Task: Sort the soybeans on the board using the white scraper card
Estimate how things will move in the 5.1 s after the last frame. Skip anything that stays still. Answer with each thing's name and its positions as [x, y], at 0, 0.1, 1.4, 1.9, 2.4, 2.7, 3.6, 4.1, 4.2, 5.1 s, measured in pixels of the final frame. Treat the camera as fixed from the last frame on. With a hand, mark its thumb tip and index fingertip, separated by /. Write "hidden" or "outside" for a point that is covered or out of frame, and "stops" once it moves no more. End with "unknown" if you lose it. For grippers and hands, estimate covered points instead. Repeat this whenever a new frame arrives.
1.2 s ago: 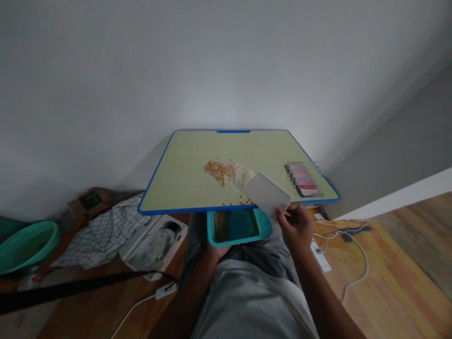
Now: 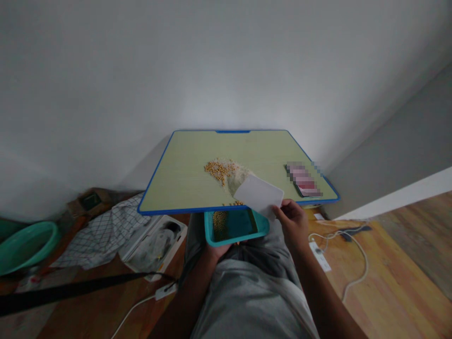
white scraper card: [258, 196] [258, 196] [249, 196] [246, 195] [240, 195] [233, 197] [237, 194] [258, 160] [258, 160] [247, 200]
right hand: [272, 206]/[278, 209] [271, 206]/[277, 208] [263, 205]/[267, 208] [259, 204]/[264, 206] [254, 203]/[258, 206] [247, 203]/[252, 206] [252, 201]/[256, 202] [266, 171]/[272, 171] [266, 173]/[273, 173] [252, 210]/[246, 195]

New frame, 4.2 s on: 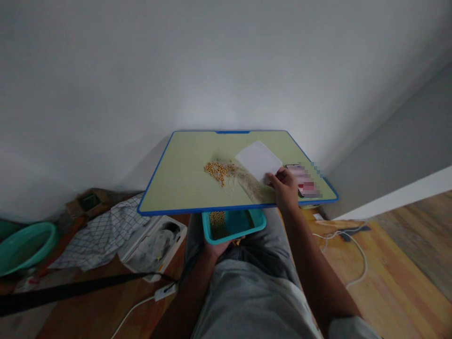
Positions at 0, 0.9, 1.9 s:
white scraper card: [258, 160] [248, 200] [252, 187]
right hand: [266, 173]/[273, 173] [252, 210]/[247, 195] [253, 195]/[251, 181]

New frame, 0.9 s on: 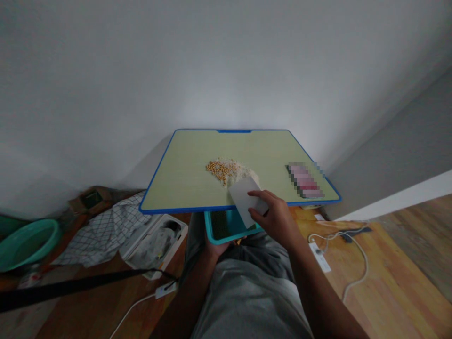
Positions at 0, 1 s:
white scraper card: [247, 200] [251, 187]
right hand: [252, 210]/[246, 194] [252, 195]/[251, 181]

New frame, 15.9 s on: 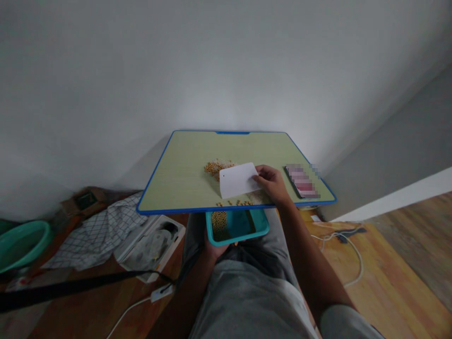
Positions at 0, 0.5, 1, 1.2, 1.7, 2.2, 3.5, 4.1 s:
white scraper card: [239, 180] [239, 181] [239, 181] [239, 182] [240, 179] [237, 182] [245, 171] [243, 171]

